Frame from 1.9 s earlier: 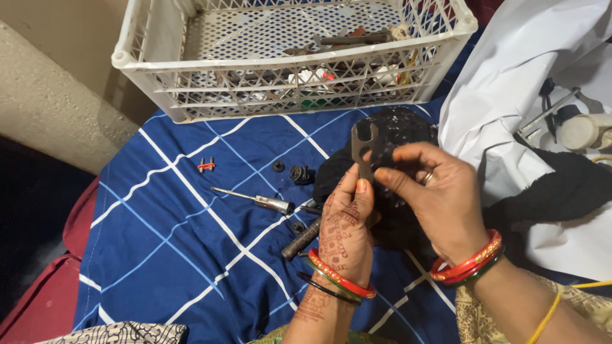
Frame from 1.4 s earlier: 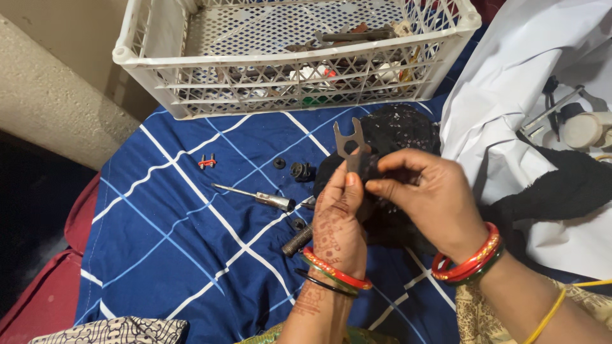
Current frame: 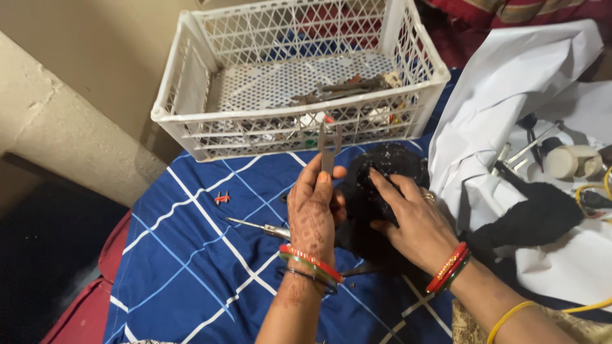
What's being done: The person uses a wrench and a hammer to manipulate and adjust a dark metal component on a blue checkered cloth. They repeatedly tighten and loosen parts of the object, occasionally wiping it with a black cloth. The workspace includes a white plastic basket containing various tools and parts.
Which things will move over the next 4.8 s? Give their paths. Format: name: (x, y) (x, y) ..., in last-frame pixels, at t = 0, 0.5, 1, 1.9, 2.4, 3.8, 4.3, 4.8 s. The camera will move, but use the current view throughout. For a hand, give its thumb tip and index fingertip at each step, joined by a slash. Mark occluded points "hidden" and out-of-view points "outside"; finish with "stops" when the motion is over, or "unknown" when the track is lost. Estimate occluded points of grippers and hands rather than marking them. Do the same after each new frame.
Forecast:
flat metal wrench: (328, 157) (295, 88) hidden hidden hidden hidden hidden hidden
black cloth: (373, 199) (368, 208) (366, 212) (537, 137) (584, 192) (610, 186) outside outside
dark-handled hammer: (310, 264) (310, 264) (310, 264) (310, 264) (392, 236) (379, 198) (360, 177) (378, 161)
left hand: (327, 172)/(330, 152) (301, 90)/(308, 96) (325, 96)/(308, 86) (354, 244)/(346, 217) (398, 267)/(385, 238) (368, 219)/(358, 207) (367, 209)/(354, 196) (394, 212)/(385, 188)
right hand: (376, 225)/(372, 167) (382, 224)/(382, 166) (379, 227)/(381, 173) (533, 153)/(593, 97) outside (510, 159)/(525, 153) (534, 168)/(507, 150) (519, 220)/(490, 154)

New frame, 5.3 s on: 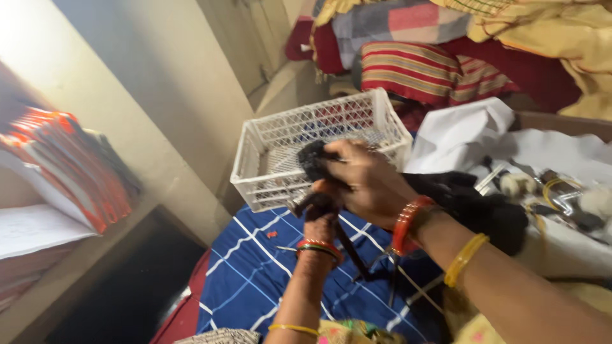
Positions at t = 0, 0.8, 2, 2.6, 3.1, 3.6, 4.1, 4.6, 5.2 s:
black cloth: (454, 203) (456, 233) (444, 234) (449, 227) (440, 230) (434, 227) (456, 227) (414, 250) (399, 247)
dark-handled hammer: (339, 234) (293, 229) (283, 206) hidden hidden hidden (292, 190) hidden hidden
left hand: (334, 204)/(335, 200) (314, 228)/(318, 230) (289, 199)/(280, 217) (278, 200)/(276, 224) (279, 195)/(275, 219) (298, 186)/(293, 210) (293, 187)/(286, 209) (308, 179)/(301, 202) (305, 180)/(299, 203)
right hand: (320, 190)/(322, 167) (306, 191)/(316, 191) (313, 233)/(309, 217) (322, 236)/(319, 220) (314, 221)/(311, 211) (337, 233)/(344, 219) (329, 210)/(329, 204) (347, 228)/(357, 217) (348, 232)/(354, 215)

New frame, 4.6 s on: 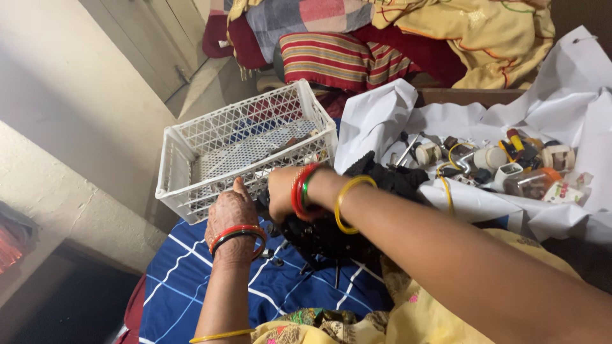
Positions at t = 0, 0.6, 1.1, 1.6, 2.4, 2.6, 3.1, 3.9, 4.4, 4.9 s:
black cloth: (344, 229) (331, 229) (371, 198) (331, 227) (375, 188) (337, 222) (369, 191) (364, 196) (352, 188) (357, 186)
dark-handled hammer: hidden hidden (284, 240) (283, 232) (288, 227) (287, 227) (281, 229) (278, 233) (278, 232) (282, 230)
left hand: (237, 178)/(237, 202) (233, 179)/(234, 203) (234, 175)/(235, 198) (240, 174)/(244, 198) (246, 169)/(247, 192) (247, 169)/(250, 193) (232, 174)/(235, 195) (228, 182)/(234, 203) (234, 179)/(241, 199) (238, 175)/(245, 196)
right hand: (281, 220)/(291, 208) (282, 223)/(287, 207) (272, 192)/(268, 184) (282, 220)/(292, 203) (288, 197)/(286, 185) (288, 212)/(298, 197) (274, 190)/(266, 179) (270, 193)/(263, 187) (279, 204)/(276, 190) (284, 201)/(282, 189)

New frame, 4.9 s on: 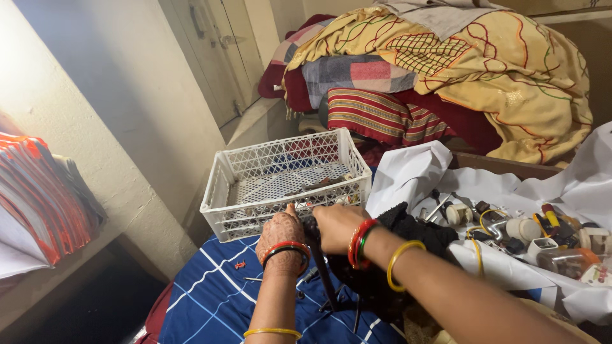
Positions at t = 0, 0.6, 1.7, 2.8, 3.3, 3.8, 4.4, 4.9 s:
black cloth: (402, 234) (411, 242) (416, 240) (413, 245) (403, 241) (395, 237) (409, 242) (376, 269)
left hand: (290, 204)/(289, 225) (296, 199)/(296, 220) (305, 198)/(302, 219) (285, 205)/(282, 225) (286, 205)/(283, 224) (284, 205)/(282, 226) (292, 197)/(289, 217) (309, 195)/(291, 201)
right hand: (328, 236)/(327, 224) (335, 219)/(330, 211) (344, 219)/(340, 211) (326, 232)/(316, 210) (325, 232)/(320, 216) (317, 246)/(319, 227) (332, 220)/(326, 208) (325, 240)/(336, 228)

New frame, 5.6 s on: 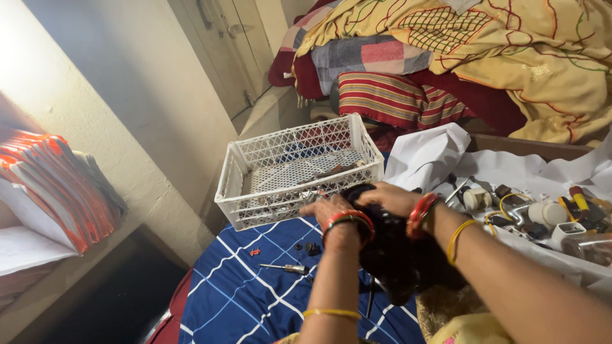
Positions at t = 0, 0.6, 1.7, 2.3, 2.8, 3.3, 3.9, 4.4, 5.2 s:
black cloth: (397, 247) (424, 234) (392, 258) (411, 229) (413, 231) (384, 255) (394, 258) (411, 233) (385, 257)
dark-handled hammer: (340, 258) (339, 262) (337, 254) (333, 251) (331, 254) (334, 252) (332, 251) (326, 252) (331, 252)
left hand: (348, 198)/(313, 193) (328, 204)/(328, 207) (327, 212)/(322, 216) (315, 200)/(313, 204) (306, 201)/(305, 205) (320, 201)/(318, 207) (314, 198)/(313, 203) (299, 205)/(299, 207) (312, 202)/(311, 206)
right hand: (365, 205)/(351, 202) (358, 216)/(334, 182) (348, 240)/(354, 227) (336, 203)/(335, 204) (329, 204)/(327, 204) (345, 235)/(352, 221) (339, 219)/(336, 216) (321, 212)/(317, 204) (337, 230)/(340, 217)

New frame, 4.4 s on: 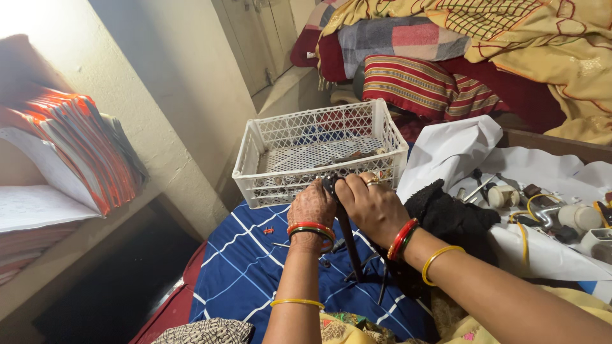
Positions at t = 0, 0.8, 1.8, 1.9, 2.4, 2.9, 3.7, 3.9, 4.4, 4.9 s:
black cloth: (445, 222) (410, 245) (445, 219) (451, 222) (448, 217) (409, 242) (450, 221) (447, 222) (446, 218) (408, 243)
left hand: (325, 187)/(323, 189) (339, 184)/(336, 189) (343, 183)/(340, 184) (340, 184)/(337, 187) (334, 185)/(330, 188) (341, 186)/(336, 190) (326, 187)/(323, 188) (326, 188)/(324, 187) (331, 184)/(326, 187) (337, 185)/(332, 189)
right hand: (350, 194)/(347, 186) (362, 214)/(366, 202) (366, 189)/(364, 189) (364, 191)/(363, 190) (361, 191)/(352, 186) (367, 216)/(372, 206) (350, 190)/(347, 183) (353, 196)/(345, 183) (356, 189)/(347, 180) (367, 206)/(369, 200)

